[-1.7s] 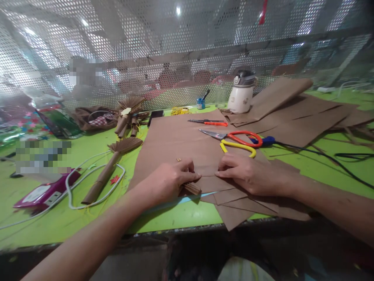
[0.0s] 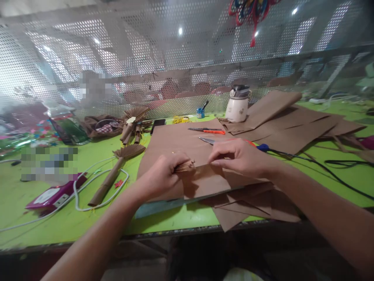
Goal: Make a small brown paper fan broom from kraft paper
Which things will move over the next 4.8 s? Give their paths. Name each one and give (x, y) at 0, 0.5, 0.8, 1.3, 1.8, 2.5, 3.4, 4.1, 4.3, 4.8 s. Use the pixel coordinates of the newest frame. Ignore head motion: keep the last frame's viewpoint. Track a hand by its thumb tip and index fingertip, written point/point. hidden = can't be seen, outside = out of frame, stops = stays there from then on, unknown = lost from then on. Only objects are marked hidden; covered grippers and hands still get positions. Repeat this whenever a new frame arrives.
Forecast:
pleated brown paper bundle: (185, 166) (180, 156) (181, 155) (191, 166) (183, 158) (186, 159) hidden (194, 172) (196, 174) (199, 173)
small kraft paper sheet: (206, 180) (196, 157) (195, 153) (205, 168) (203, 162) (203, 180) (202, 171) (204, 184) (205, 183) (207, 183)
left hand: (185, 168)/(184, 174) (195, 158)/(193, 168) (194, 163)/(188, 172) (194, 173)/(193, 178) (195, 161)/(192, 168) (197, 169)/(191, 176) unknown
right hand: (214, 163)/(212, 167) (203, 165)/(204, 173) (196, 179)/(194, 177) (209, 156)/(201, 149) (213, 151)/(213, 152) (210, 165)/(211, 167) (212, 167)/(211, 171) (205, 175)/(207, 178) (207, 174)/(212, 178) (211, 174)/(215, 177)

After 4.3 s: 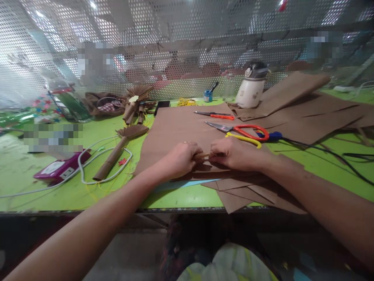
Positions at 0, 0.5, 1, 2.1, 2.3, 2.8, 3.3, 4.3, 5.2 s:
pleated brown paper bundle: (200, 157) (203, 156) (202, 159) (195, 150) (195, 150) (195, 151) (191, 146) (193, 142) (199, 154)
small kraft paper sheet: (208, 167) (211, 167) (214, 167) (207, 171) (209, 169) (212, 168) (217, 163) (214, 169) (212, 168)
left hand: (202, 158)/(199, 164) (202, 157)/(197, 164) (194, 161)/(198, 163) (204, 161)/(200, 166) (206, 161)/(203, 166) (205, 159)/(201, 165) (203, 155)/(200, 161) (207, 149)/(202, 158) (203, 157)/(199, 161)
right hand: (212, 158)/(216, 163) (216, 158)/(219, 162) (227, 158)/(227, 163) (221, 158)/(221, 163) (218, 159)/(212, 155) (217, 156)/(222, 159) (228, 146)/(232, 148) (216, 159)/(216, 165) (215, 159)/(214, 162)

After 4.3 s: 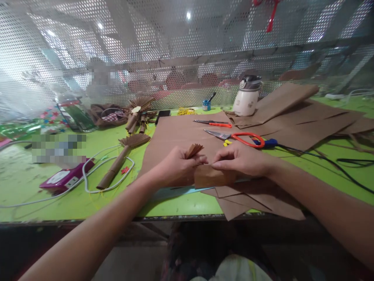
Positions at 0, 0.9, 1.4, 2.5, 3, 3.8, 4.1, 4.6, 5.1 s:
pleated brown paper bundle: (193, 151) (199, 161) (199, 164) (197, 154) (197, 155) (193, 155) (192, 155) (197, 158) (193, 156)
left hand: (206, 157)/(202, 166) (203, 165)/(199, 168) (203, 163)/(195, 169) (207, 163)/(196, 169) (209, 167)/(203, 171) (201, 167)/(200, 172) (199, 168)/(198, 174) (198, 169)/(199, 172) (198, 164)/(196, 169)
right hand: (215, 166)/(215, 172) (214, 166)/(214, 169) (218, 164)/(221, 169) (222, 166)/(224, 171) (216, 163)/(213, 163) (218, 163)/(224, 165) (220, 163)/(224, 166) (213, 165)/(215, 169) (221, 160)/(226, 163)

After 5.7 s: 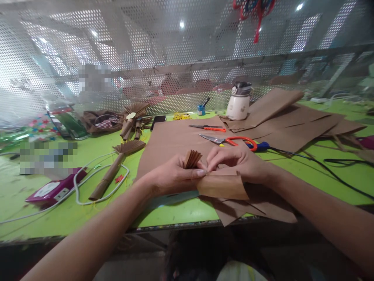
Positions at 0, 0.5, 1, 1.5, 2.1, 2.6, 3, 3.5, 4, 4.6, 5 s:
pleated brown paper bundle: (192, 159) (180, 145) (196, 168) (200, 175) (199, 178) (205, 192) (197, 164) (195, 162) (197, 165) (194, 163) (191, 162)
small kraft paper sheet: (222, 186) (208, 177) (207, 181) (209, 181) (212, 182) (210, 181) (207, 181) (204, 180) (207, 177) (209, 177) (211, 173)
left hand: (207, 174)/(207, 177) (196, 151)/(196, 159) (200, 173)/(194, 178) (200, 177)/(198, 178) (196, 182)/(196, 179) (196, 182)/(195, 183) (200, 170)/(192, 176) (206, 175)/(198, 178) (201, 169)/(195, 175) (200, 169)/(198, 176) (200, 167)/(194, 178)
right hand: (217, 176)/(209, 175) (214, 171)/(210, 172) (209, 173)/(209, 176) (212, 172)/(215, 177) (219, 173)/(222, 178) (217, 181)/(221, 184) (218, 179)/(222, 181) (216, 171)/(214, 173) (207, 168)/(210, 171) (214, 167)/(217, 169) (216, 161)/(218, 162)

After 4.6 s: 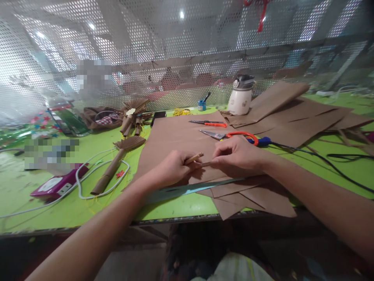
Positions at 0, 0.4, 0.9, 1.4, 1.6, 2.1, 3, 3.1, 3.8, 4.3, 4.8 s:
pleated brown paper bundle: (193, 158) (190, 158) (190, 157) (185, 149) (189, 154) (176, 139) (192, 163) (193, 162) (196, 167) (198, 174) (199, 175)
small kraft paper sheet: (208, 173) (210, 169) (208, 166) (211, 158) (220, 163) (204, 165) (205, 174) (205, 175) (209, 176) stops
left hand: (200, 165)/(198, 171) (199, 162)/(193, 173) (199, 160)/(194, 172) (198, 158)/(192, 166) (204, 163)/(199, 175) (192, 145)/(194, 153) (191, 168)/(188, 173) (192, 168)/(189, 172) (193, 169)/(191, 174) (192, 175)/(191, 175) (195, 176)/(192, 173)
right hand: (213, 163)/(217, 165) (215, 156)/(217, 157) (214, 155)/(215, 157) (220, 138)/(214, 147) (217, 161)/(204, 153) (210, 162)/(209, 167) (208, 167)/(208, 171) (208, 167)/(206, 171) (215, 167)/(219, 171) (220, 167)/(222, 171) (218, 168)/(220, 172)

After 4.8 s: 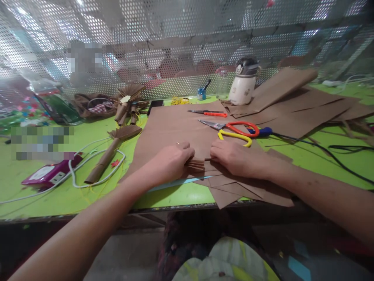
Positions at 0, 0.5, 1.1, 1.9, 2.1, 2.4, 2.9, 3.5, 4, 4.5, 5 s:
pleated brown paper bundle: (196, 165) (200, 177) (196, 163) (186, 147) (186, 146) (187, 148) (182, 143) (185, 145) (189, 147) (191, 154) (195, 156)
small kraft paper sheet: (209, 167) (208, 167) (209, 159) (203, 160) (204, 158) (206, 156) (204, 148) (202, 147) (204, 162) (203, 166) (203, 167)
left hand: (192, 166)/(189, 163) (192, 165)/(192, 167) (192, 165)/(189, 157) (193, 153)/(190, 162) (191, 154)/(186, 161) (191, 156)/(185, 162) (194, 146)/(186, 158) (203, 158)/(201, 165) (198, 154)/(197, 159) (193, 157)/(187, 161) (194, 157)/(188, 163)
right hand: (216, 158)/(217, 163) (223, 159)/(221, 165) (203, 146)/(210, 154) (204, 154)/(205, 156) (207, 150)/(209, 152) (209, 148)/(214, 149) (212, 141)/(215, 141) (208, 150)/(201, 150) (203, 156)/(200, 162) (206, 159)/(204, 162) (208, 157)/(210, 161)

